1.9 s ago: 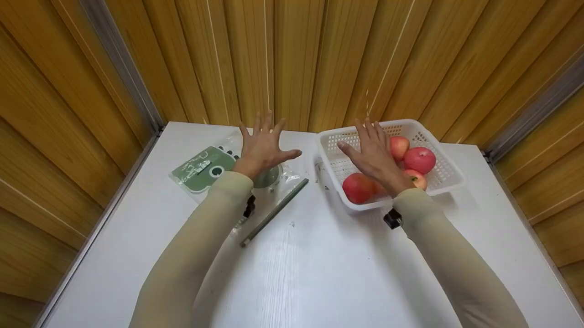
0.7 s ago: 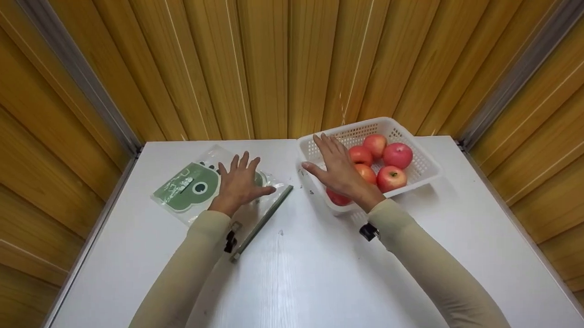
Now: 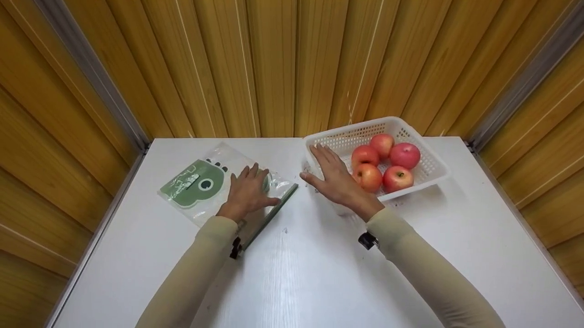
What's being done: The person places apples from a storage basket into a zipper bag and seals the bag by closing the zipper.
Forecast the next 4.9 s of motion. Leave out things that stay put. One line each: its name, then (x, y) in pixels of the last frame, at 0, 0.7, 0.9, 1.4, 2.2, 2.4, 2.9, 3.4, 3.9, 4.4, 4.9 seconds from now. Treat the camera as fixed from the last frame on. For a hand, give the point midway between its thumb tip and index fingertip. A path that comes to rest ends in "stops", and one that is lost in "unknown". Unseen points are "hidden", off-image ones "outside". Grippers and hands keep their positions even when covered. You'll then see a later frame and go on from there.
clear zipper bag with green dinosaur print: (226, 191) (226, 191) (226, 191) (227, 192) (228, 190) (227, 189) (229, 187) (232, 185) (237, 182) stops
left hand: (279, 188) (277, 202) (278, 206) (275, 212) (272, 202) (272, 198) (275, 186) (279, 181) (286, 179) (287, 179) (278, 173)
right hand: (311, 163) (305, 168) (304, 169) (302, 172) (300, 176) (299, 176) (298, 177) (292, 178) (290, 178) (291, 177) (299, 175)

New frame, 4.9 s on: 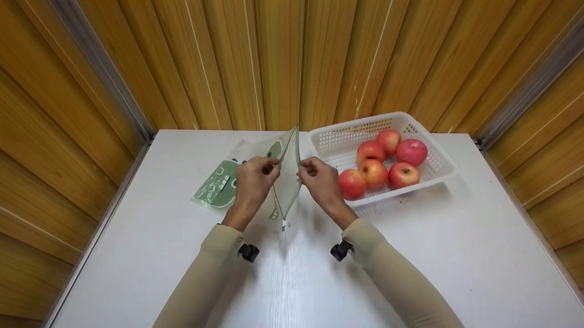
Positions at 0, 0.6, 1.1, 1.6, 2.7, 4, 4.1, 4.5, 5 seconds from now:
clear zipper bag with green dinosaur print: (245, 175) (259, 176) stops
left hand: (283, 167) (261, 156) (249, 153) (240, 151) (241, 152) (269, 151) stops
right hand: (304, 170) (311, 165) (317, 164) (321, 165) (320, 167) (316, 163) (317, 163) (327, 162) (347, 173)

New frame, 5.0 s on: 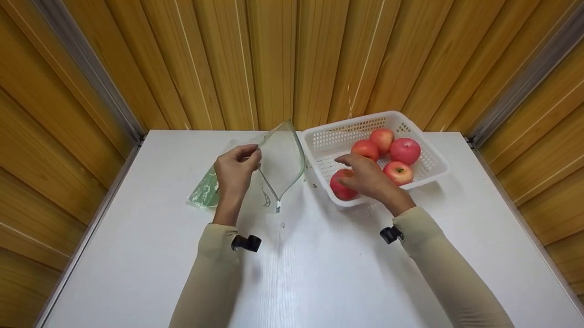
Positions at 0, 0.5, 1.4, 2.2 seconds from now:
red apple: (344, 184) (345, 183) (342, 177) (326, 151)
right hand: (341, 173) (346, 182) (342, 174) (331, 149)

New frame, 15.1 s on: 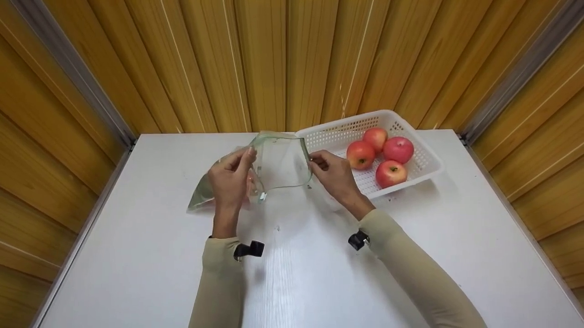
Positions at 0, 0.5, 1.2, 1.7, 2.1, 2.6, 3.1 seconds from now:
red apple with yellow top: (391, 174) (391, 174) (391, 174) (388, 174) (383, 176) (374, 176) hidden
right hand: (313, 164) (320, 165) (375, 163) (389, 176) (384, 179) (376, 176) unknown

